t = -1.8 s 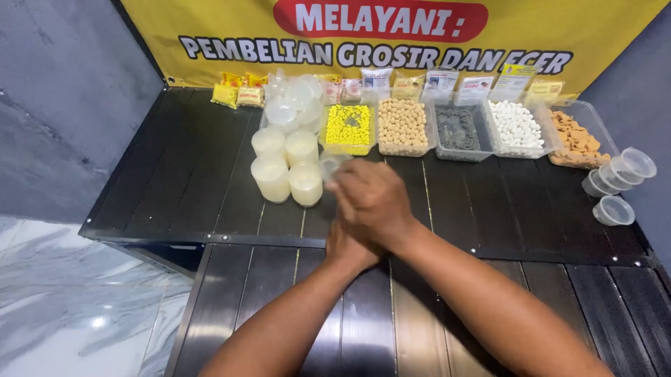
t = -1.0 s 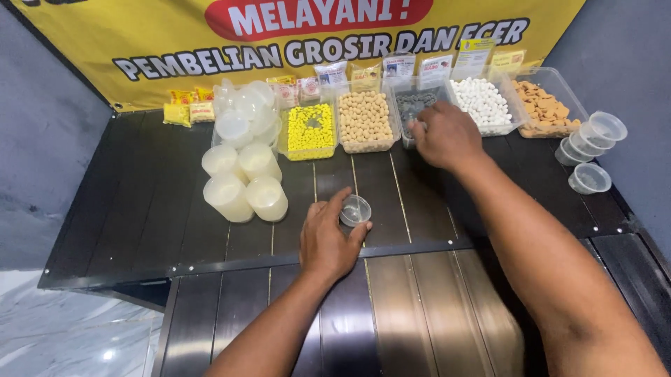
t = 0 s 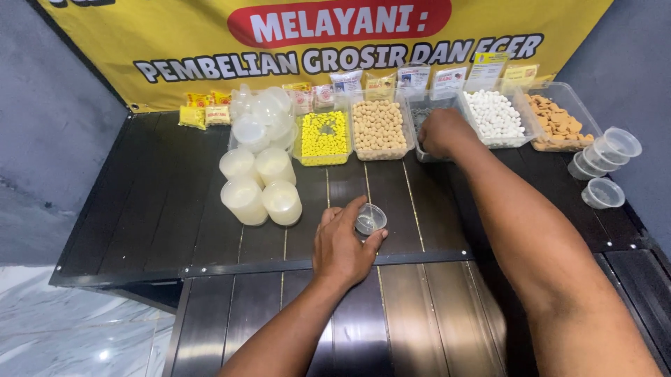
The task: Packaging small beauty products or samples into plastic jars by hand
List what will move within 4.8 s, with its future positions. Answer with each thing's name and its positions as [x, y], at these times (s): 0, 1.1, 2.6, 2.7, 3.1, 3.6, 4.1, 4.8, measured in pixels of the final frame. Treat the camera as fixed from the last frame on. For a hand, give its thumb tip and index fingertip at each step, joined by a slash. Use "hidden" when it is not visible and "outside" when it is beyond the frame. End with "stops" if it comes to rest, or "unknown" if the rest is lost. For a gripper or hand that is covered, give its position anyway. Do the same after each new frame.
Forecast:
right hand: [427, 142]/[422, 141] [371, 217]/[366, 215] [425, 173]/[421, 169] [415, 202]/[412, 196] [411, 198]/[410, 200] [393, 180]/[389, 172] [426, 145]/[425, 135] [432, 136]/[429, 132]

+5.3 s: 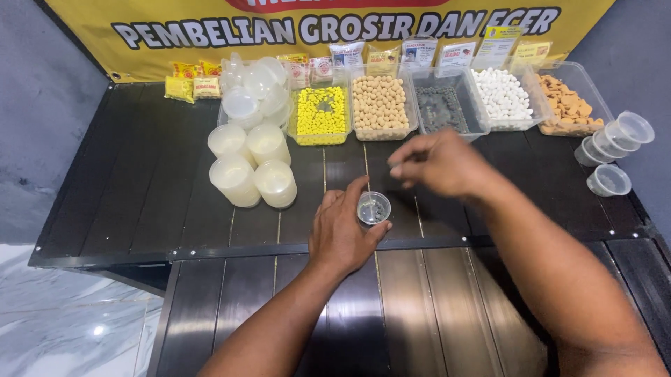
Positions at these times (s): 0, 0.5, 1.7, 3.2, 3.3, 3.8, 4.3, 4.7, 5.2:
small clear plastic jar: [372, 209] [371, 211] [386, 220] [389, 215] [387, 214] [384, 210] [382, 211] hidden hidden
left hand: [385, 229]/[366, 181] [383, 227]/[366, 181] [402, 237]/[384, 204] [401, 230]/[384, 200] [397, 228]/[381, 199] [394, 229]/[377, 193] [392, 233]/[372, 204] [395, 228]/[371, 211] [385, 232]/[369, 219]
right hand: [396, 173]/[393, 162] [377, 199]/[370, 196] [392, 201]/[390, 204] [369, 196]/[362, 184] [370, 195]/[362, 184] [380, 161]/[377, 155] [280, 105]/[276, 97] [230, 92]/[232, 75] [244, 109]/[220, 91]

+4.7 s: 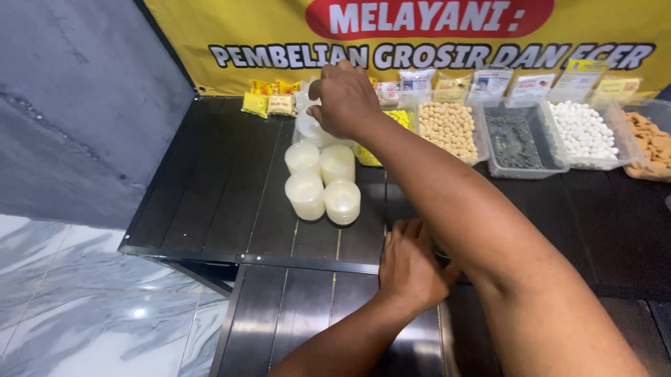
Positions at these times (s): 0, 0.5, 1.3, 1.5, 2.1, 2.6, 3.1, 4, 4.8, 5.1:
round clear plastic lid: hidden hidden [451, 190] [455, 235] [459, 242] [457, 236] [457, 239] [453, 237] [449, 236] [449, 230]
left hand: [462, 259]/[435, 238] [449, 262]/[433, 246] [437, 233]/[421, 209] [453, 243]/[457, 230] [444, 233]/[447, 225] [443, 234]/[433, 218] [444, 236]/[439, 227] [435, 232]/[434, 220] [464, 260]/[452, 214] [440, 232]/[441, 218]
right hand: [308, 111]/[311, 96] [318, 127]/[298, 109] [462, 194]/[462, 174] [465, 248]/[457, 225] [478, 239]/[471, 229] [481, 236]/[475, 221] [482, 239]/[472, 224] [469, 227]/[464, 225] [450, 234]/[446, 227] [452, 225]/[454, 220]

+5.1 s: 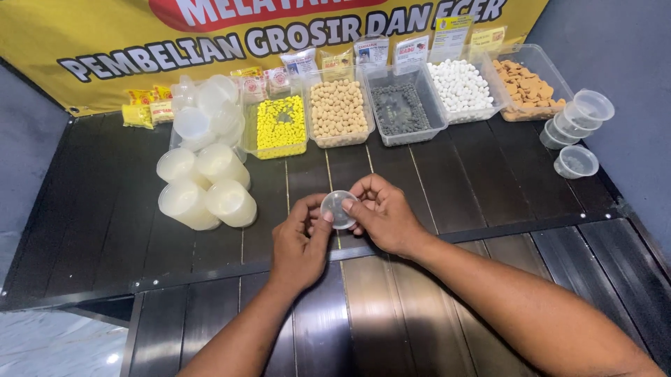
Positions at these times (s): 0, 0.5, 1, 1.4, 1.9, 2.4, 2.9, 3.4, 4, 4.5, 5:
small clear plastic jar: [340, 212] [334, 218] [333, 227] [334, 226] [335, 233] [336, 231] [338, 231] [337, 224] stops
round clear plastic lid: [340, 209] [334, 216] [333, 224] [334, 224] [335, 230] [336, 228] stops
left hand: [326, 214]/[327, 200] [324, 211]/[328, 204] [320, 210]/[325, 211] [320, 211]/[325, 210] [322, 209]/[332, 215] [326, 212]/[329, 212] [326, 212]/[327, 217] [326, 210]/[319, 208] [324, 212]/[326, 216] [325, 213]/[326, 209] [326, 212]/[321, 204]
right hand: [345, 203]/[349, 198] [342, 212]/[343, 203] [338, 219]/[335, 206] [342, 220]/[339, 208] [338, 224]/[336, 210] [338, 223]/[335, 211] [337, 221]/[334, 214] [340, 217]/[337, 206] stops

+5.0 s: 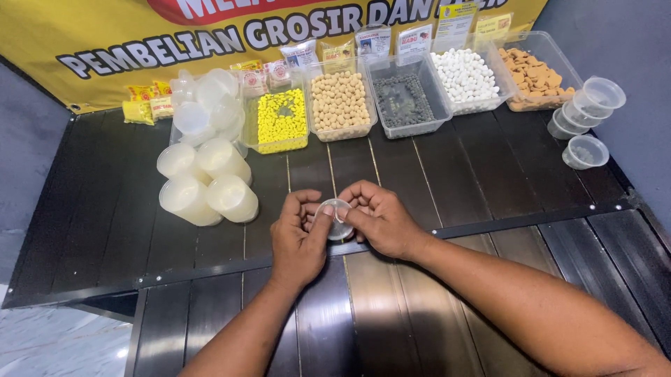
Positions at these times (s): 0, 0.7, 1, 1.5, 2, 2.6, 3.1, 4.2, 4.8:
left hand: [328, 207]/[322, 198] [329, 208]/[329, 211] [323, 208]/[323, 210] [325, 205]/[325, 209] [326, 208]/[318, 199] [328, 206]/[323, 200] [329, 206]/[326, 205] [327, 206]/[329, 208] [329, 206]/[332, 211]

